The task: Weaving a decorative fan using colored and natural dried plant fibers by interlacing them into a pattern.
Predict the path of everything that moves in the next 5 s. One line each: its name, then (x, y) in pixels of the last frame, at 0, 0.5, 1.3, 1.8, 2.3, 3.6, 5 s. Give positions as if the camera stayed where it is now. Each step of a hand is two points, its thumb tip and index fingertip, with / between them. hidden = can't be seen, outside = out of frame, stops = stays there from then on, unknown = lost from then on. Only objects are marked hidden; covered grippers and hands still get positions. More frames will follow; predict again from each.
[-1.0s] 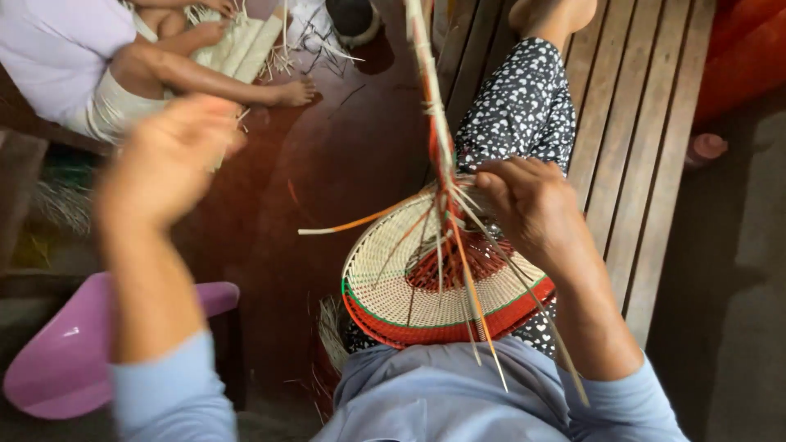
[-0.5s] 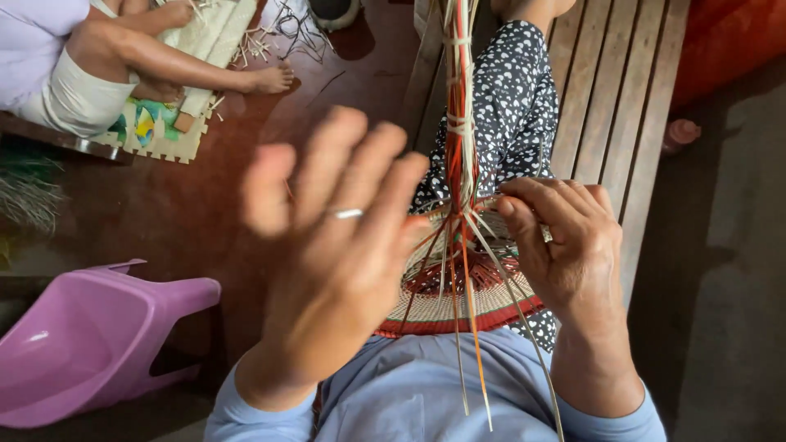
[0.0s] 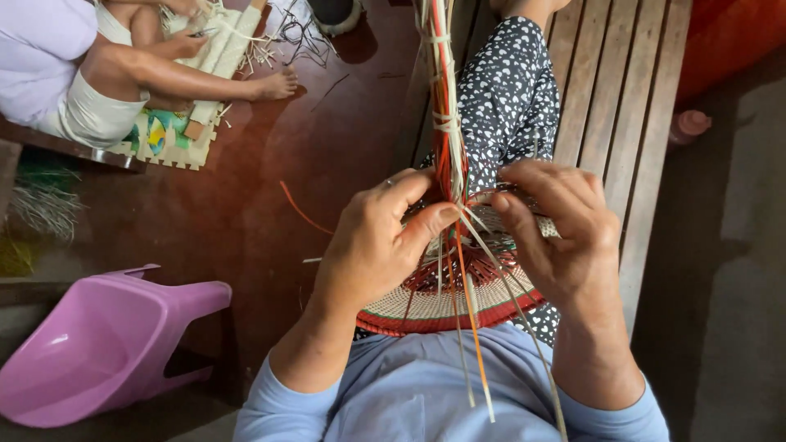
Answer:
woven fan with bundled fiber handle: (457, 252) (451, 257) (461, 252) (459, 252) (464, 254) (548, 211) (573, 224)
left hand: (453, 207)/(437, 207) (453, 203)/(454, 189) (452, 199)/(444, 199) (462, 199)/(453, 197) (465, 200)/(456, 195) (507, 171)/(506, 150) (537, 177)/(557, 160)
right hand: (496, 200)/(501, 181) (465, 237)/(467, 221) (471, 227)/(469, 202) (473, 239)/(474, 223) (471, 232)/(488, 222) (652, 271)/(669, 254) (610, 225)/(614, 196)

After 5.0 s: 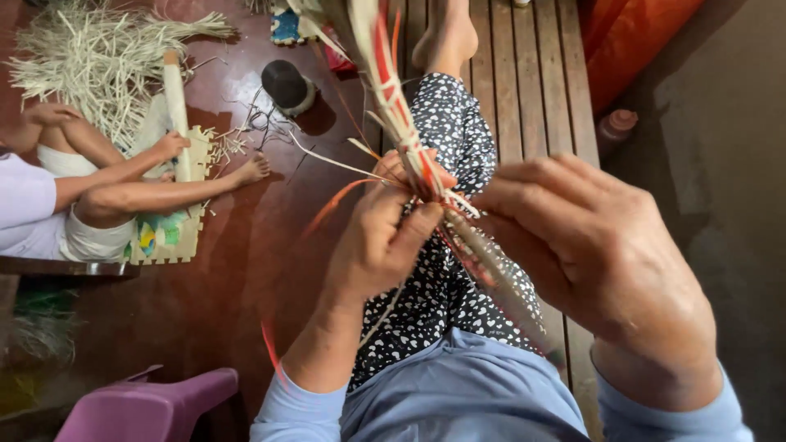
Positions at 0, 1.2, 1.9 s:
woven fan with bundled fiber handle: (464, 236) (452, 257) (433, 254)
left hand: (434, 204)/(451, 187) (428, 237)/(451, 222) (407, 241)/(425, 218)
right hand: (475, 231)/(475, 208) (446, 333)/(429, 305) (438, 270)/(441, 255)

